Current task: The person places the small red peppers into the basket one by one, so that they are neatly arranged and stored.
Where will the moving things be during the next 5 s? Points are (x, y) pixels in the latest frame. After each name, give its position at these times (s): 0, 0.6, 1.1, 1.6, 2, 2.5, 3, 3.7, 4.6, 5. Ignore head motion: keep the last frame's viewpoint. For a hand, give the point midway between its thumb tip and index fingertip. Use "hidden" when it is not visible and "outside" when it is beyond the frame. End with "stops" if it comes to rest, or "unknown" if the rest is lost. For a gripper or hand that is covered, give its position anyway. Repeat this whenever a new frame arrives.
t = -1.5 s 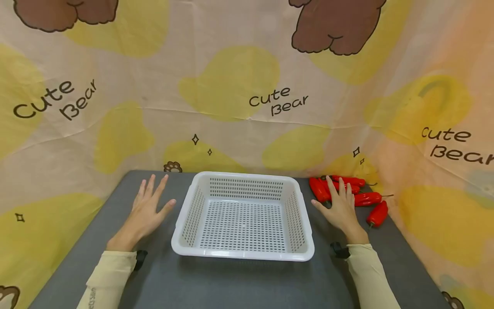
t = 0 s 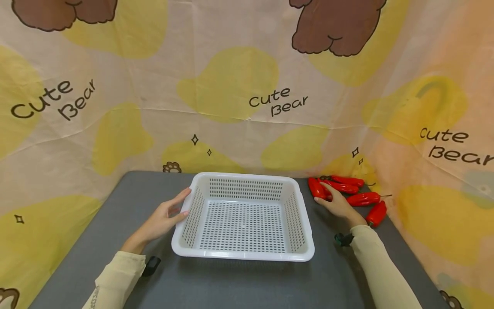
small red pepper: (318, 190) (313, 192) (312, 192) (313, 192) (319, 183) (320, 172) (328, 177) (319, 179) (292, 179) (276, 179)
right hand: (315, 190) (312, 193) (309, 196) (307, 195) (313, 183) (324, 167) (333, 160) (319, 164) (288, 170) (272, 169)

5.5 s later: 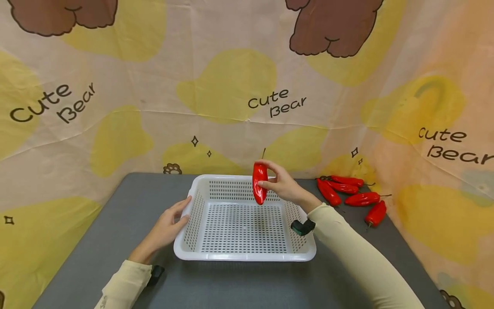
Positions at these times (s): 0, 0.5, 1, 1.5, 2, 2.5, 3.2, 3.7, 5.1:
small red pepper: (259, 183) (244, 190) (236, 195) (229, 200) (220, 211) (211, 227) (206, 231) stops
right hand: (254, 174) (238, 181) (230, 187) (222, 192) (212, 204) (206, 221) (205, 224) (215, 209) (309, 169)

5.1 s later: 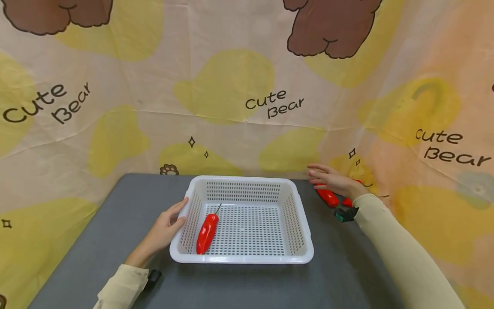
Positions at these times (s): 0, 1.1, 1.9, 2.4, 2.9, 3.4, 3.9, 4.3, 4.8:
small red pepper: (326, 196) (325, 194) (319, 199) (316, 202) (318, 204) (319, 202) (319, 197) (317, 192) (312, 183)
right hand: (307, 170) (321, 185) (318, 199) (314, 204) (312, 200) (312, 194) (313, 189) (311, 183) (308, 173)

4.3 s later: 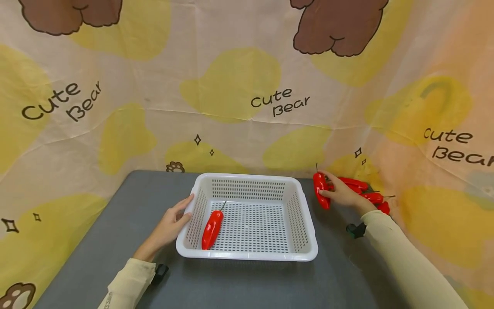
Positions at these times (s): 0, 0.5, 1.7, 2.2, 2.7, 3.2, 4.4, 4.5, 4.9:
small red pepper: (321, 191) (316, 182) (283, 183) (268, 183) (254, 200) (243, 212) (222, 231) stops
right hand: (316, 182) (312, 172) (280, 172) (264, 174) (248, 191) (236, 205) (218, 222) stops

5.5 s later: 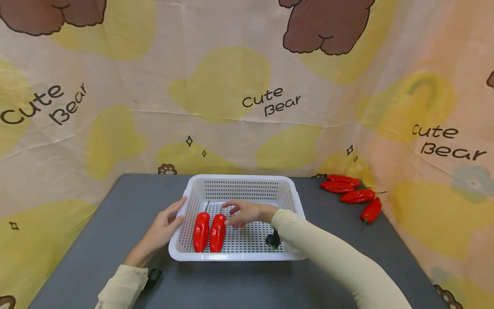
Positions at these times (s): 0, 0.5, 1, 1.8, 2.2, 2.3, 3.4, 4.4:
right hand: (220, 217) (228, 204) (240, 193) (267, 194) (288, 192) (291, 192) (335, 189) (363, 199)

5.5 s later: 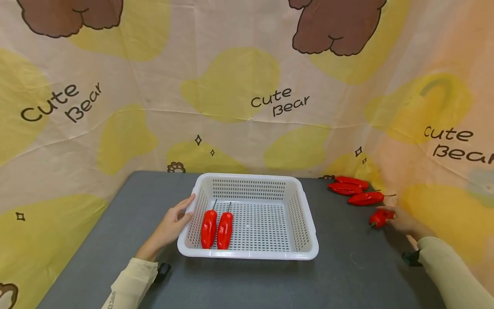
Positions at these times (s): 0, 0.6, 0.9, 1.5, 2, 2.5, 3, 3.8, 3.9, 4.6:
small red pepper: (381, 217) (378, 220) (380, 222) (377, 216) (366, 212) (348, 208) (335, 203) (309, 191) (304, 191) (277, 191)
right hand: (380, 216) (379, 219) (378, 216) (372, 207) (363, 201) (345, 195) (333, 192) (303, 181) (299, 181) (271, 181)

